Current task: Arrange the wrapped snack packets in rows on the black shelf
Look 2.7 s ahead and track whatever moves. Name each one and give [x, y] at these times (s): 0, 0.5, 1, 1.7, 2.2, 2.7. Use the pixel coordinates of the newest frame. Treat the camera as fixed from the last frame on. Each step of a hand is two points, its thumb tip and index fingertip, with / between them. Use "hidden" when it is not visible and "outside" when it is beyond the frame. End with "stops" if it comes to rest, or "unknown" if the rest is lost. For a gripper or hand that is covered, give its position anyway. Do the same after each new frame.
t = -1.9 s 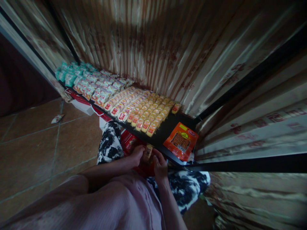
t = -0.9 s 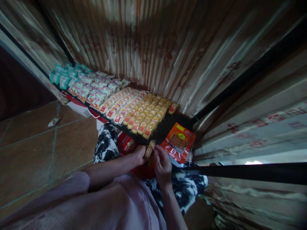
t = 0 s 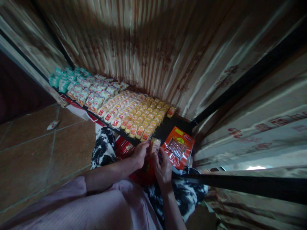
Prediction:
yellow snack packet with red label: [155, 146] [156, 148] [158, 147] [160, 145] [164, 137] [167, 129]
left hand: [151, 146]/[152, 144] [152, 147]/[155, 144] [152, 148]/[156, 145] [154, 148]/[158, 146] [159, 142]/[163, 138] [164, 135]/[168, 132]
right hand: [156, 153]/[158, 147] [158, 153]/[160, 147] [156, 151]/[159, 146] [159, 151]/[159, 146] [163, 144]/[165, 139] [166, 135]/[165, 132]

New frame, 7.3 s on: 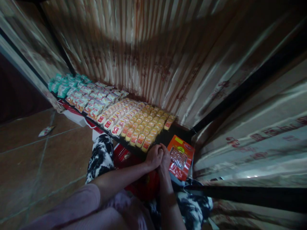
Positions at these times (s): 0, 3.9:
left hand: [162, 153]/[167, 149] [136, 168]/[136, 171]
right hand: [161, 151]/[159, 145] [139, 167]/[137, 163]

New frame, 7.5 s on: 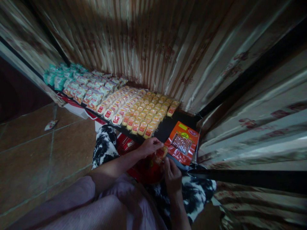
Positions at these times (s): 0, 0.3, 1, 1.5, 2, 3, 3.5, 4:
yellow snack packet with red label: [161, 155] [161, 155] [165, 157] [167, 156] [166, 151] [165, 142] [166, 136] [168, 129]
left hand: [163, 144]/[161, 147] [164, 145]/[162, 148] [168, 147]/[168, 148] [163, 143]/[166, 145] [158, 148]/[162, 149] [158, 145]/[162, 141] [162, 141]/[165, 135] [165, 135]/[168, 131]
right hand: [166, 160]/[162, 163] [164, 159]/[162, 160] [167, 159]/[168, 152] [168, 159]/[169, 157] unknown

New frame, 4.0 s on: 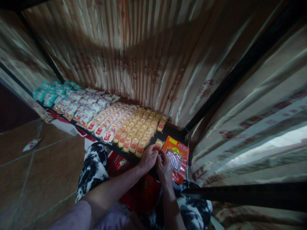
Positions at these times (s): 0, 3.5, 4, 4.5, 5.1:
yellow snack packet with red label: [158, 145] hidden [160, 129] stops

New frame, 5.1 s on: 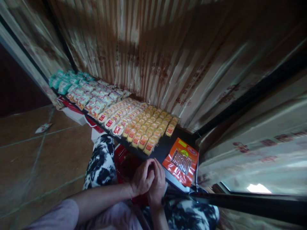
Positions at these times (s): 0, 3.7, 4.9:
right hand: [153, 172]/[153, 161] [144, 178]/[141, 173] [165, 179]/[163, 172]

